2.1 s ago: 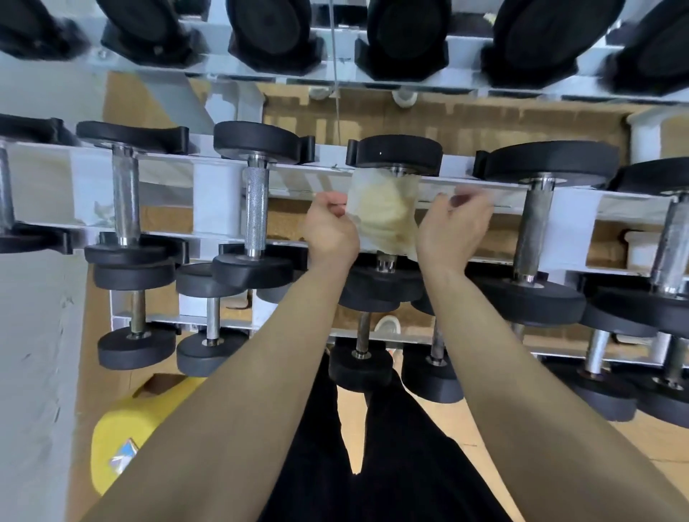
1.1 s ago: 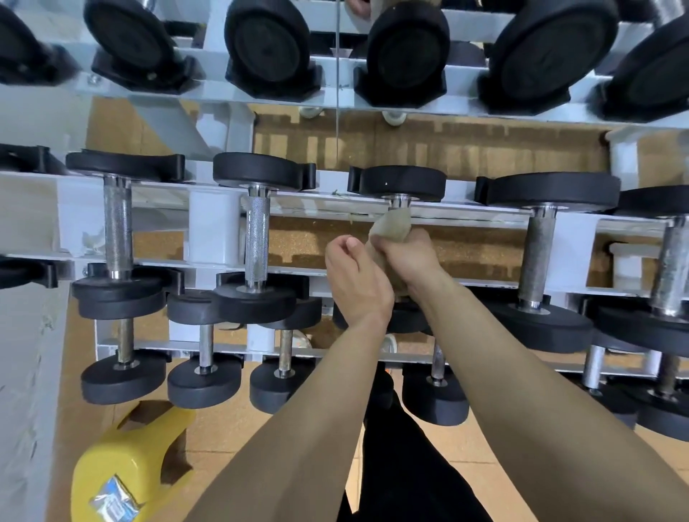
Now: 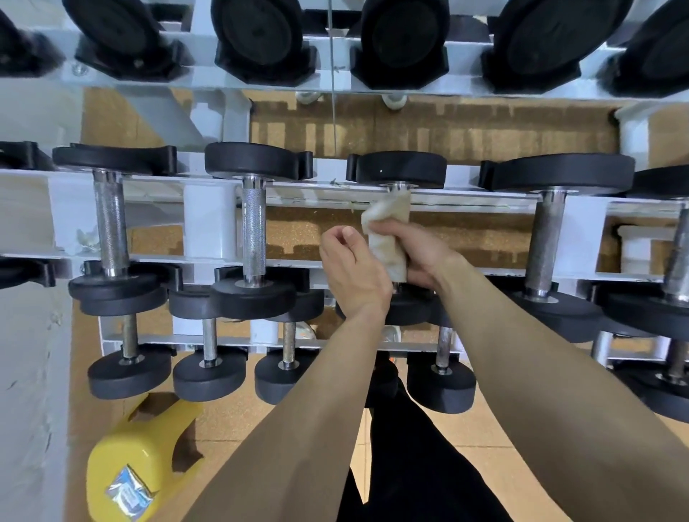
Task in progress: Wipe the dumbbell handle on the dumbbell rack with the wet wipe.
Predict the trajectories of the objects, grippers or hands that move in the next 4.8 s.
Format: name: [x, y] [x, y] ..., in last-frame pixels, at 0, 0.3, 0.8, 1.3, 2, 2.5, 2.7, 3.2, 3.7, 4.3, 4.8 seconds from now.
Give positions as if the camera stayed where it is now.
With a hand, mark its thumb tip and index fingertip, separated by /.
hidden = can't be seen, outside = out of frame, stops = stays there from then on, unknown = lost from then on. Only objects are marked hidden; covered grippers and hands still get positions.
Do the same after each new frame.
stained white wet wipe: [388, 231] [395, 219] [392, 229] [379, 225] [398, 246] [410, 247] [410, 245] [397, 230] [407, 230] [407, 254] [409, 222]
left hand: [344, 230]/[352, 235] [349, 228]/[358, 235] [349, 229]/[357, 236] [347, 230]/[356, 236] [360, 243]/[362, 231] [432, 239]/[412, 240] [442, 211]/[430, 223] [425, 251]/[399, 251] [443, 196]/[428, 205] [434, 243]/[423, 245] [426, 210]/[410, 212]
right hand: [367, 229]/[363, 233] [373, 235]/[385, 239] [366, 246]/[369, 252] [372, 197]/[379, 203] [403, 244]/[395, 242] [445, 258]/[432, 255] [447, 254]/[436, 255] [453, 254]/[439, 257] stops

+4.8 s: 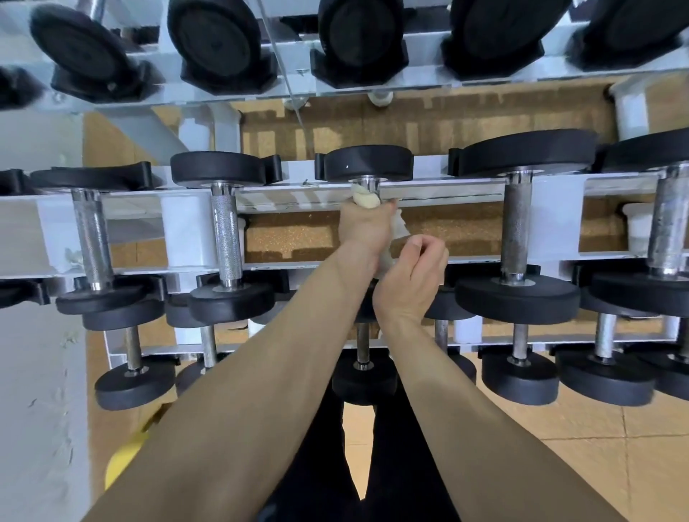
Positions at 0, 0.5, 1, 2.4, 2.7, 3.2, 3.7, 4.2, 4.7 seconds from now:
stained white wet wipe: [379, 215] [377, 249] [369, 221] [380, 226] [372, 224] [350, 255] [408, 306] [497, 327] [576, 290]
left hand: [394, 202]/[380, 205] [411, 229]/[402, 235] [414, 235]/[374, 233] [390, 198]/[379, 198] [396, 233]/[385, 240] [354, 271]/[354, 278] [400, 335]/[404, 289] [465, 306]/[456, 284] [526, 272]/[506, 271]
right hand: [419, 241]/[406, 246] [418, 240]/[404, 245] [416, 239]/[404, 244] [415, 242]/[406, 244] [413, 242]/[403, 244] [414, 264]/[412, 250] [430, 298]/[415, 294] [551, 322]/[502, 297] [639, 250]/[605, 235]

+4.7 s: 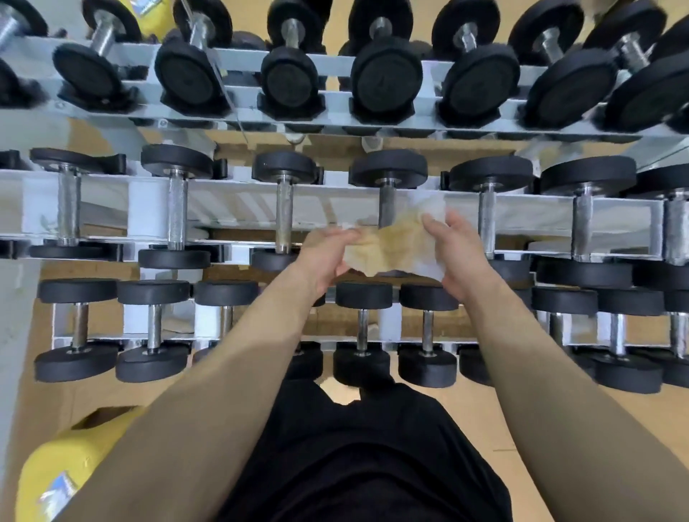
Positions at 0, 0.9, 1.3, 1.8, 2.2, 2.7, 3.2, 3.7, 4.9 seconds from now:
stained white wet wipe: [396, 243] [387, 215] [380, 215] [382, 220] [380, 209] [385, 213] [381, 209] [387, 211] [379, 210]
left hand: [363, 228]/[361, 234] [346, 218]/[345, 213] [358, 219]/[361, 220] [356, 217]/[358, 221] [356, 216]/[358, 222] [356, 211]/[357, 220] stops
right hand: [417, 212]/[414, 211] [415, 205]/[418, 197] [362, 195]/[368, 203] [367, 226]/[366, 228] [368, 186]/[363, 190] [367, 225]/[372, 227] [370, 195]/[365, 204] [377, 224]/[383, 222] [367, 195]/[366, 203]

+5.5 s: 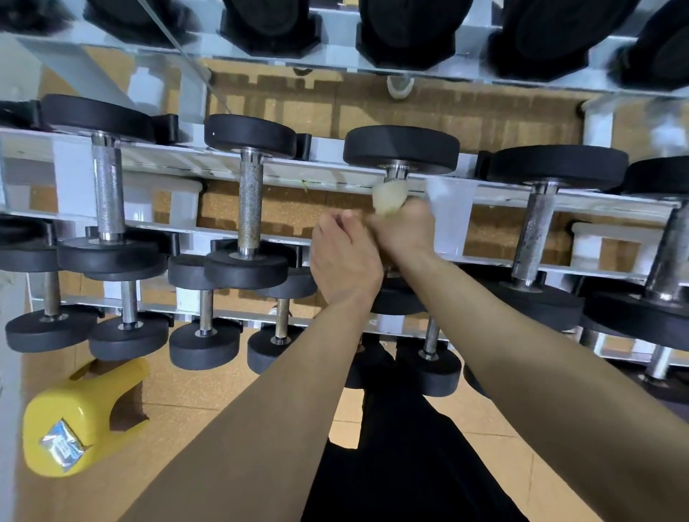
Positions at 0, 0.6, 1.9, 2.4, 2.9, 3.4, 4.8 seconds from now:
stained white wet wipe: [390, 200] [386, 223] [399, 219] [408, 210] [389, 219] [399, 217] [392, 224]
left hand: [343, 210]/[348, 219] [342, 210]/[349, 221] [404, 207]/[386, 225] [438, 183]/[420, 192] [413, 243]/[400, 242] [433, 181]/[419, 197] [409, 254]/[387, 237]
right hand: [367, 216]/[379, 217] [358, 245]/[368, 243] [437, 237]/[444, 228] [451, 230]/[444, 230] [450, 230]/[442, 231] [449, 231]/[436, 231] [449, 230]/[435, 234]

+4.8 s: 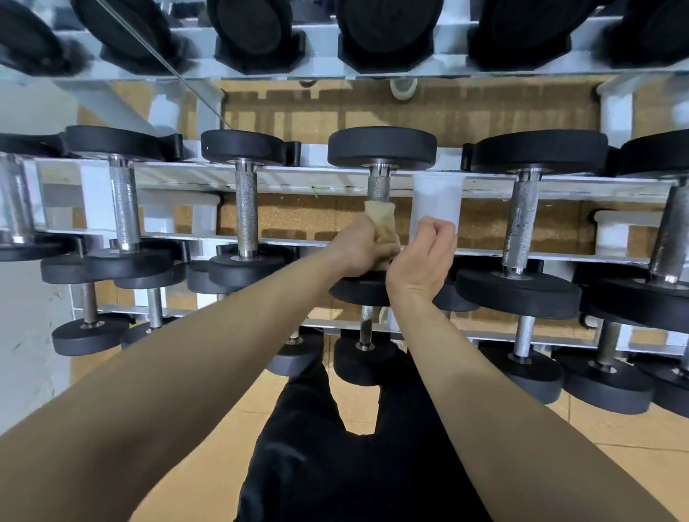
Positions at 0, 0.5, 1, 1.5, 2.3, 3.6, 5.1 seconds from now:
stained white wet wipe: [381, 221] [356, 228] [416, 280] [458, 358] [567, 246] [509, 213] [518, 222]
left hand: [398, 248]/[377, 234] [352, 240]/[354, 247] [404, 283]/[413, 252] [448, 293]/[470, 304] [542, 220]/[528, 226] [479, 221]/[480, 223] [478, 219]/[484, 228]
right hand: [429, 221]/[417, 226] [419, 218]/[412, 223] [453, 250]/[430, 260] [469, 314]/[480, 365] [623, 230]/[607, 228] [501, 179]/[489, 190] [496, 233]/[500, 230]

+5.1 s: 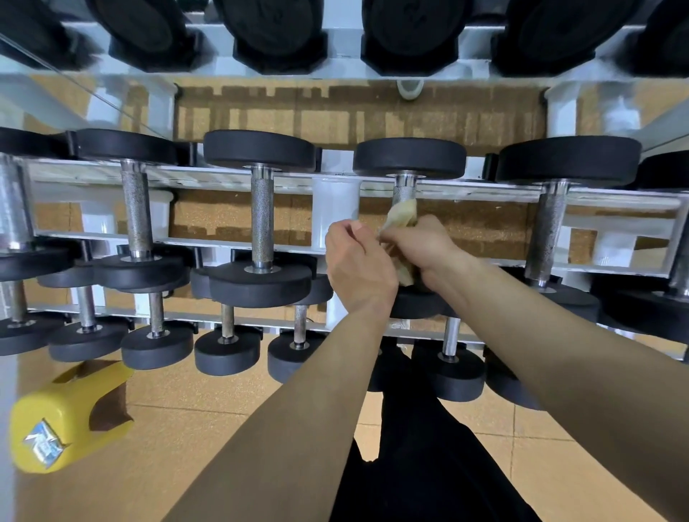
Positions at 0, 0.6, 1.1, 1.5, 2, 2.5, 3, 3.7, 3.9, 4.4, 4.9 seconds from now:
stained white wet wipe: [401, 226] [402, 250] [390, 220] [400, 249] [391, 233] [404, 257] [390, 225] [405, 256] [398, 248] [398, 236] [407, 225]
left hand: [349, 223]/[360, 231] [350, 223]/[359, 230] [350, 224]/[363, 231] [351, 222]/[362, 231] [352, 223]/[362, 231] [351, 224]/[363, 233] [351, 224]/[362, 233] [413, 227]/[400, 235] [391, 248]/[385, 239] [370, 198]/[356, 194] [441, 229]/[420, 231]
right hand: [380, 237]/[385, 233] [374, 237]/[365, 240] [371, 180]/[378, 181] [371, 241]/[365, 241] [370, 202]/[380, 202] [370, 245]/[374, 246] [367, 190]/[378, 200] [397, 246]/[385, 241] [414, 240]/[405, 232] [425, 242]/[425, 232] [441, 256]/[438, 245]

